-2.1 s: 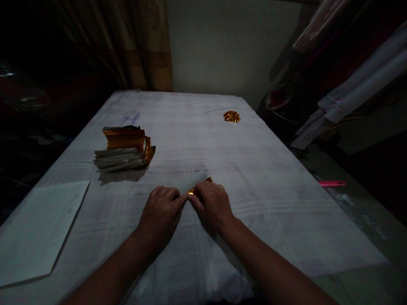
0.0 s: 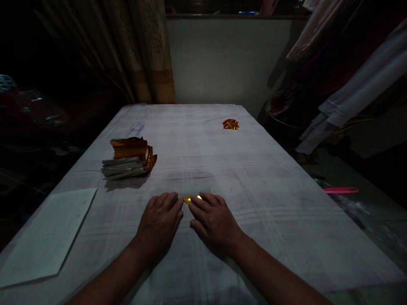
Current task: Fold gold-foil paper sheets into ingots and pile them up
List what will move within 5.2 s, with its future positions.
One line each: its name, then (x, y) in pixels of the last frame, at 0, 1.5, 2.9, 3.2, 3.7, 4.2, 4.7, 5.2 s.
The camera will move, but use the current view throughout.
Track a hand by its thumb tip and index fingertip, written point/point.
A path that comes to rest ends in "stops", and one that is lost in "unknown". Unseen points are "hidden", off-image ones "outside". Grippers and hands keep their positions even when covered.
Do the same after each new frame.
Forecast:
gold foil paper sheet: (188, 200) (197, 201) (195, 206) stops
left hand: (179, 211)/(185, 201) (191, 204)/(189, 208) (195, 209)/(189, 208) (196, 209)/(189, 209) (199, 211)/(191, 208) (197, 210)/(191, 208) stops
right hand: (190, 221)/(185, 205) (205, 209)/(197, 201) (207, 209)/(208, 212) (207, 206)/(208, 210) (207, 206)/(211, 211) (208, 207)/(209, 209) (206, 207)/(208, 209) (212, 208)/(207, 209)

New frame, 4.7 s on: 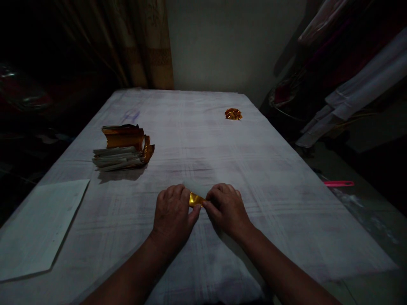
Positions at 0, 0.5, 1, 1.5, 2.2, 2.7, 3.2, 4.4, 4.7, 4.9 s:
gold foil paper sheet: (194, 198) (194, 199) (193, 200) (194, 200) (202, 202) (205, 201) (204, 202) (202, 202) (197, 200) (199, 197)
left hand: (196, 202)/(190, 199) (195, 202)/(190, 198) (184, 202)/(190, 196) (183, 203)/(191, 196) (197, 221)/(209, 210) (200, 222)/(210, 211) (201, 221)/(211, 211) (198, 206)/(202, 202) (185, 202)/(186, 198) (188, 199)/(188, 199)
right hand: (206, 200)/(208, 202) (212, 201)/(207, 202) (204, 216)/(197, 208) (203, 223)/(197, 211) (211, 219)/(205, 206) (210, 214)/(208, 199) (211, 213)/(208, 199) (207, 203)/(204, 199) (208, 198)/(206, 199) (209, 195)/(207, 197)

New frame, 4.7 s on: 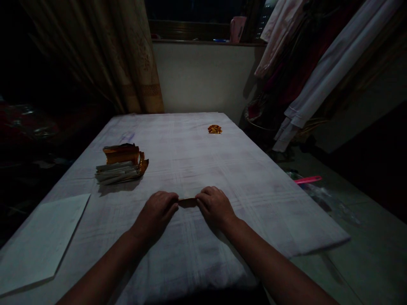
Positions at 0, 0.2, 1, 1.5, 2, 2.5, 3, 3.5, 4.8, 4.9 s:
left hand: (177, 204)/(178, 201) (179, 201)/(180, 202) (180, 201)/(181, 198) (180, 201)/(183, 200) (185, 203)/(190, 199) (180, 216)/(185, 200) (177, 215)/(184, 201) (179, 201)/(182, 205) (182, 198)/(184, 196) (183, 199)/(185, 200)
right hand: (197, 200)/(196, 201) (197, 198)/(196, 200) (198, 194)/(198, 195) (185, 212)/(183, 193) (194, 210)/(193, 191) (194, 211)/(194, 191) (186, 215)/(184, 195) (194, 211)/(192, 193) (188, 197)/(187, 196) (188, 198)/(190, 200)

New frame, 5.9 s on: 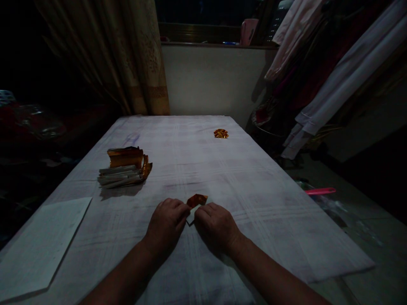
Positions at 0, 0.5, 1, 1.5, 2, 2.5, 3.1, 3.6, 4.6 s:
right hand: (198, 216)/(198, 222) (190, 226)/(192, 218) (198, 224)/(190, 215) (193, 216)/(192, 219) (196, 213)/(196, 217) (197, 212)/(197, 216) (197, 212)/(197, 214) (199, 214)/(198, 216) (198, 229)/(192, 217)

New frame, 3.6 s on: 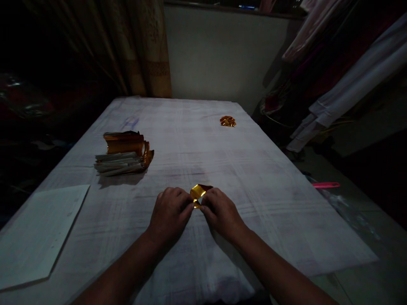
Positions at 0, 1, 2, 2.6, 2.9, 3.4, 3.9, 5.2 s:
left hand: (191, 204)/(190, 205) (191, 203)/(192, 205) (191, 200)/(196, 197) (195, 210)/(194, 208) (196, 212)/(192, 208) (195, 206)/(196, 209) (195, 212)/(196, 215) (198, 227)/(206, 208)
right hand: (204, 206)/(204, 207) (204, 221)/(197, 208) (222, 203)/(213, 195) (214, 209)/(206, 205) (209, 219)/(205, 210) (205, 214)/(203, 208) (209, 208)/(206, 209) (210, 203)/(206, 203)

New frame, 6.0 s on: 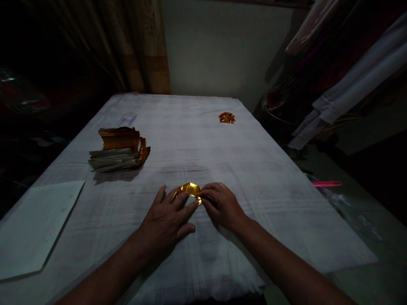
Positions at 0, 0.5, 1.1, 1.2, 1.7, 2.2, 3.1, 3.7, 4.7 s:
gold foil paper sheet: (190, 194) (179, 184) stops
left hand: (193, 223)/(199, 204) (186, 204)/(187, 189) (183, 208)/(187, 184) (183, 208)/(188, 185) (182, 208)/(186, 186) (180, 209)/(187, 195) (182, 208)/(189, 189) (183, 209)/(189, 190) (180, 208)/(184, 200)
right hand: (203, 198)/(198, 197) (191, 185)/(186, 183) (197, 186)/(190, 185) (196, 187)/(188, 185) (195, 190)/(188, 186) (191, 189)/(191, 188) (189, 187)/(191, 186) stops

